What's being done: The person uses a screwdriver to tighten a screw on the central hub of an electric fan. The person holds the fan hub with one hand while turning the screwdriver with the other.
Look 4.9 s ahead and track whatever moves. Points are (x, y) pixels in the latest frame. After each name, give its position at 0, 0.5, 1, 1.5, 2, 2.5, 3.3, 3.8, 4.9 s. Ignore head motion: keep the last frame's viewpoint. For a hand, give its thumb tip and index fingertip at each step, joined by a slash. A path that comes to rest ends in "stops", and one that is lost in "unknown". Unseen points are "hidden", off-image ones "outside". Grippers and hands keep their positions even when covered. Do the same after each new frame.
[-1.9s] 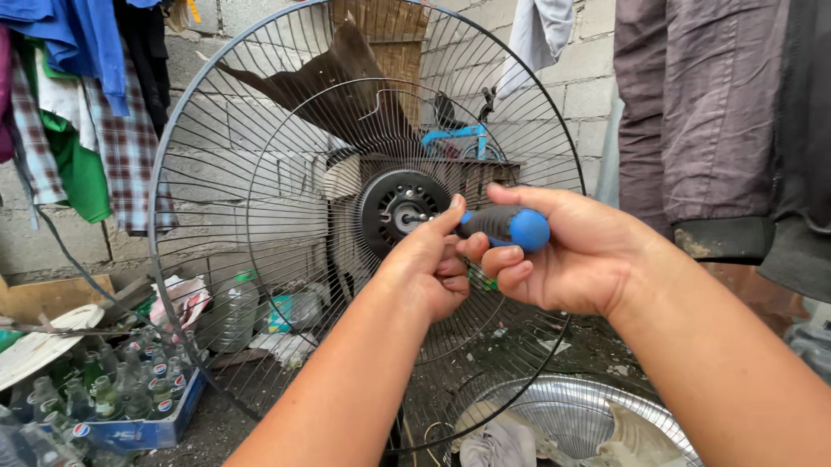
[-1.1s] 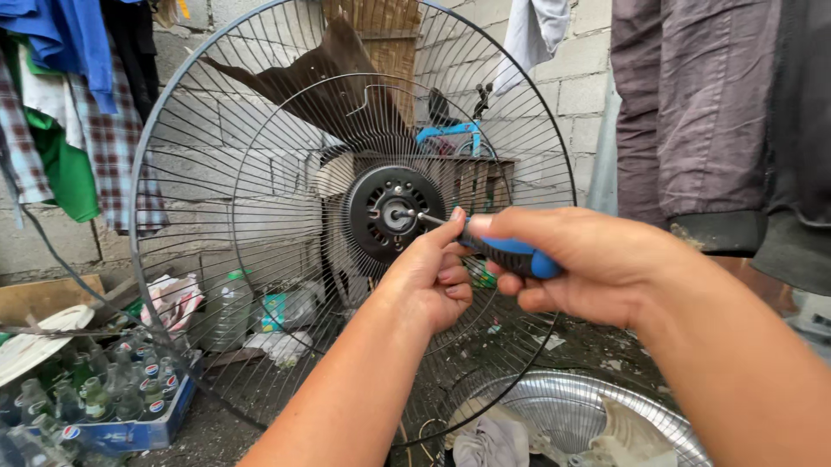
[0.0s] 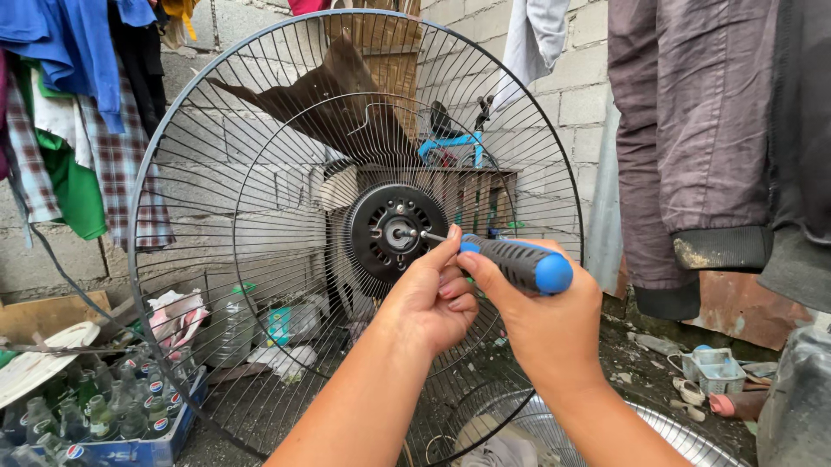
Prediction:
blue and black screwdriver: (493, 256) (486, 257) (484, 268) (480, 282) (494, 327) (508, 306) (497, 265) (493, 268) (501, 270)
left hand: (449, 223)/(447, 255) (446, 222)/(445, 256) (446, 226)/(444, 261) (442, 245)/(452, 258) (453, 270)/(467, 276) (374, 269)/(335, 247) (351, 296)/(290, 261) (354, 286)/(302, 251) (358, 259)/(311, 261)
right hand: (473, 265)/(493, 256) (468, 296)/(483, 232) (459, 278)/(468, 242) (455, 301)/(464, 256) (498, 315)/(481, 322) (485, 292)/(496, 306) (496, 295)/(502, 260) (500, 298)/(506, 267) (495, 247)/(489, 276)

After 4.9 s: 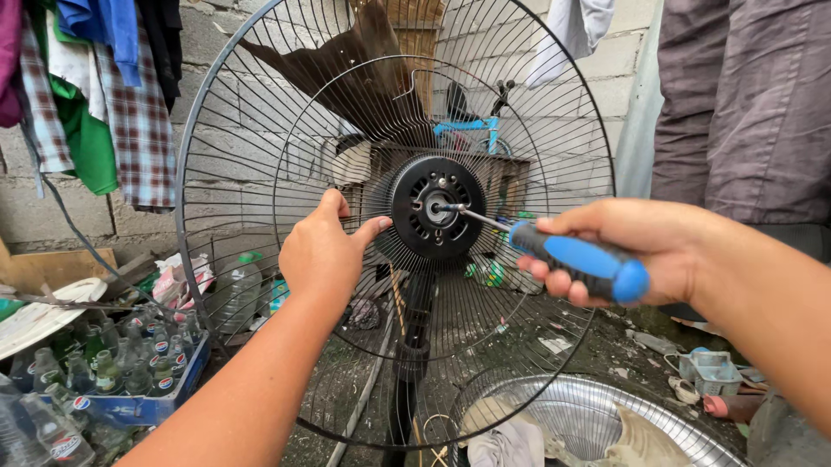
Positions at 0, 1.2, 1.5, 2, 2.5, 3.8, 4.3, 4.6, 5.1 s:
blue and black screwdriver: (545, 244) (541, 274) (554, 257) (529, 227) (536, 202) (549, 215) (550, 219) (541, 236) (532, 223)
right hand: (541, 219)/(531, 250) (497, 257)/(528, 284) (503, 232)/(522, 251) (496, 205)/(485, 235) (507, 181)/(475, 201) (499, 207)/(477, 226) (511, 199)/(488, 191) (483, 213)/(485, 229) (476, 210)/(467, 228)

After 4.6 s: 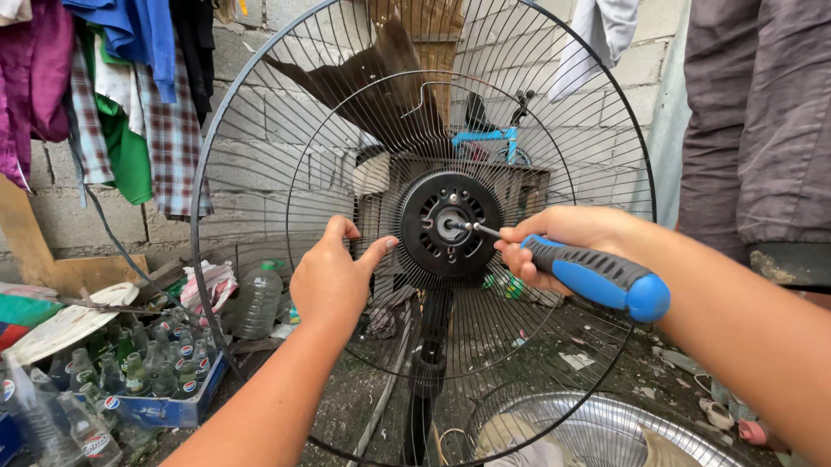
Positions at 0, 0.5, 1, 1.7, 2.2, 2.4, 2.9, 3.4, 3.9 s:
blue and black screwdriver: (561, 259) (552, 246) (574, 247) (570, 300) (554, 306) (554, 309) (558, 311) (561, 311) (557, 319)
left hand: (394, 241)/(348, 242) (390, 242)/(348, 243) (389, 242)/(345, 243) (392, 246)/(350, 245) (442, 252)/(427, 268) (470, 238)/(485, 260) (484, 227)/(491, 236) stops
right hand: (502, 235)/(503, 250) (495, 231)/(484, 249) (509, 223)/(483, 219) (511, 240)/(509, 259) (499, 248)/(490, 267) (501, 248)/(492, 266) (503, 245)/(490, 263) (507, 244)/(498, 263) (499, 247)/(491, 267)

